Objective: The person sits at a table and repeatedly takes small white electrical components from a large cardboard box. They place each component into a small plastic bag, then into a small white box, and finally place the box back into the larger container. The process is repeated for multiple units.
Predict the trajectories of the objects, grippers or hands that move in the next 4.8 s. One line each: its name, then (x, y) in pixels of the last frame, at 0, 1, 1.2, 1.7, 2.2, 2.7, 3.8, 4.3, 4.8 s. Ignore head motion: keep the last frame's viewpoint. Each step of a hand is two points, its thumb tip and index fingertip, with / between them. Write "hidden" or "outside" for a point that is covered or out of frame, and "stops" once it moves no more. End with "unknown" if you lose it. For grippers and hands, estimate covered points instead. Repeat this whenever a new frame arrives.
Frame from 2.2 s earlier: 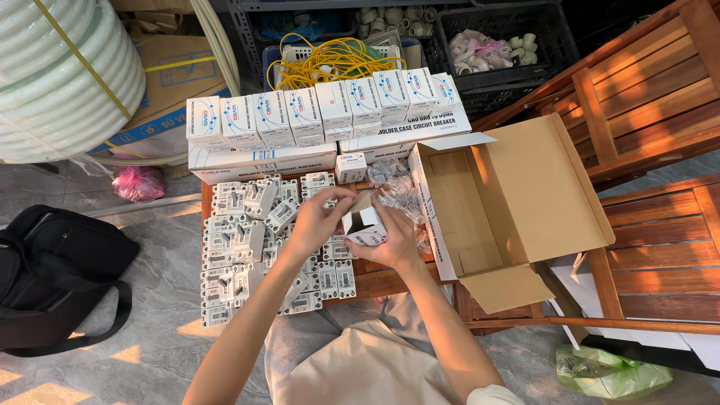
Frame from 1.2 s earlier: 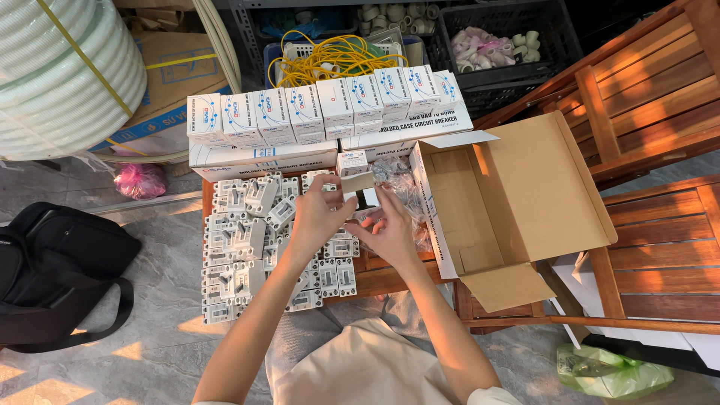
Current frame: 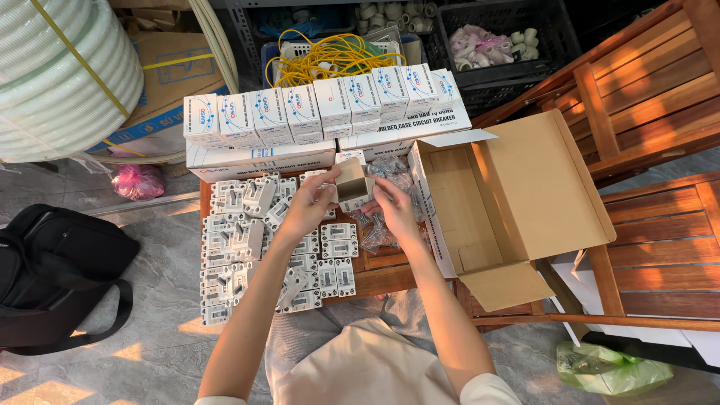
white circuit breaker: (339, 250) (339, 247) (338, 247) (344, 221) (345, 209) (347, 218) (376, 186) (366, 198) (361, 197)
left hand: (331, 189)/(340, 172) (331, 226)/(334, 220) (330, 224)/(333, 219) (339, 227)/(334, 207) (335, 218)/(335, 204) (349, 222)/(345, 209) (339, 209)/(331, 189) (339, 222)/(339, 185) (340, 222)/(339, 182)
right hand: (376, 189)/(369, 180) (348, 255)/(348, 244) (350, 248)/(348, 245) (344, 242)/(361, 192) (347, 225)/(353, 187) (351, 214)/(354, 200) (394, 183)/(400, 178) (380, 196)/(387, 184) (366, 196)/(373, 185)

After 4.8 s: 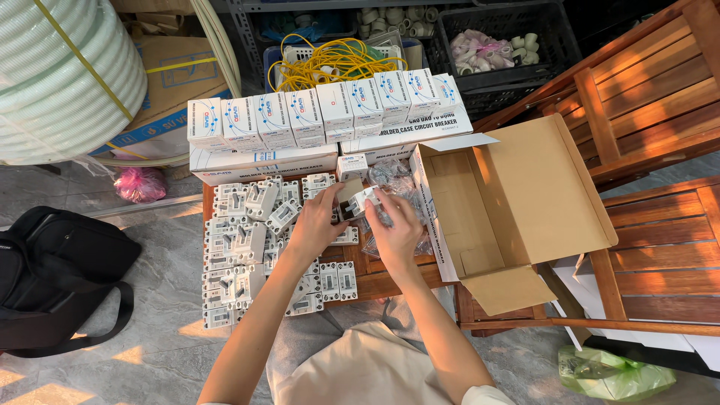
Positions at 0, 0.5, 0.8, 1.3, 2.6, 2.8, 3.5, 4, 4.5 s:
small clear plastic bag of screws: hidden hidden hidden (391, 181) (369, 203) (367, 201) (364, 204) (362, 204) hidden
left hand: (342, 226)/(341, 186) (343, 224)/(342, 186) (341, 223)/(341, 185) (340, 223)/(340, 184) (365, 219)/(363, 198) (361, 217)/(362, 200) (361, 211)/(364, 203) (361, 210)/(359, 199) (330, 204)/(329, 204)
right hand: (368, 201)/(375, 190) (359, 213)/(361, 212) (382, 202)/(380, 198) (391, 178)/(394, 173) (376, 201)/(376, 193) (375, 202)/(376, 189) (369, 212)/(367, 199) (367, 211)/(367, 196) (350, 201)/(346, 200)

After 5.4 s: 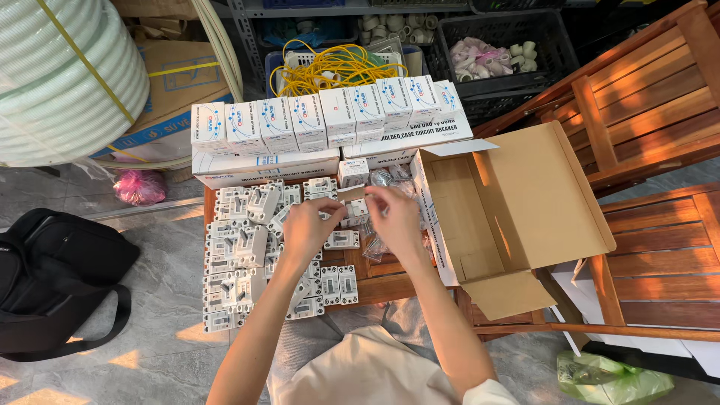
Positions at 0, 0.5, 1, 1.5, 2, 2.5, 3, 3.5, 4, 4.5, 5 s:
left hand: (338, 211)/(342, 207) (342, 216)/(349, 208) (345, 214)/(350, 204) (340, 217)/(341, 195) (343, 218)/(351, 212) (344, 217)/(352, 212) (343, 217)/(350, 216) (345, 217)/(349, 218) (343, 225)/(351, 222) (349, 223)/(354, 217) (346, 217)/(352, 211)
right hand: (367, 201)/(364, 192) (362, 216)/(361, 210) (366, 196)/(365, 189) (364, 206)/(361, 200) (365, 213)/(363, 207) (368, 211)/(365, 206) (367, 212)/(364, 208) (368, 214)/(365, 211) (369, 220)/(367, 217) (367, 219)/(363, 215) (365, 219)/(360, 201)

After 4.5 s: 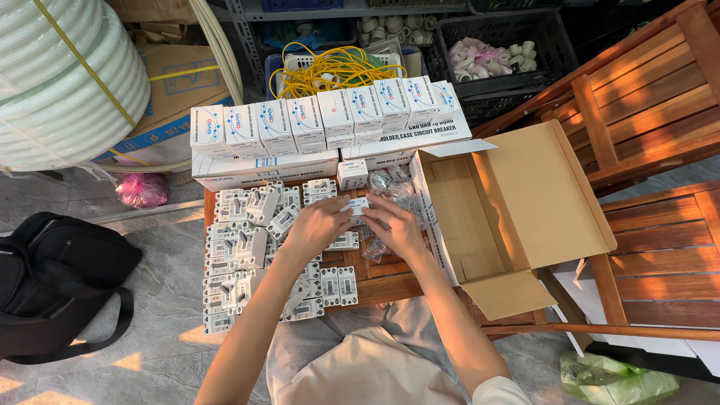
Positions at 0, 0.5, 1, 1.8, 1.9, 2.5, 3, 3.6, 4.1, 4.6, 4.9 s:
small white product box: (356, 210) (353, 208) (355, 208) (356, 207) (355, 207) (355, 206) (353, 208) (376, 207) (477, 192) (469, 201) (467, 196)
left hand: (348, 222)/(353, 216) (345, 216)/(350, 211) (347, 219)/(352, 196) (346, 220)/(353, 195) (348, 221)/(353, 195) (349, 218)/(351, 194) (345, 218)/(351, 196) (366, 220)/(369, 189) (453, 264)/(448, 229) (463, 226)/(455, 211) (454, 221)/(431, 151)
right hand: (365, 218)/(362, 214) (364, 218)/(358, 200) (396, 222)/(401, 207) (433, 235)/(438, 226) (424, 234)/(438, 222) (426, 177)/(427, 166) (426, 103)/(440, 108) (390, 226)/(387, 188) (484, 205)/(494, 176) (473, 214)/(481, 185) (471, 206)/(478, 185)

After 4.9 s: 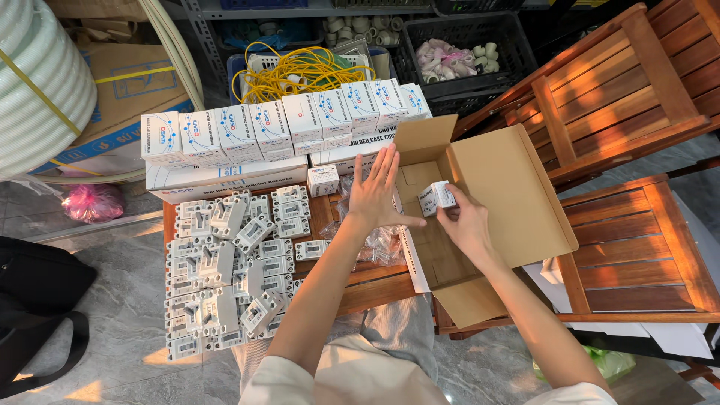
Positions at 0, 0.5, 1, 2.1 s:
small white product box: (436, 198) (439, 166) stops
left hand: (424, 225)/(398, 155) (423, 229)/(396, 169) (417, 227)/(394, 171) (413, 238)/(397, 209)
right hand: (440, 209)/(446, 187) (441, 178)/(444, 162) (439, 180)/(451, 158) (329, 194)/(327, 172)

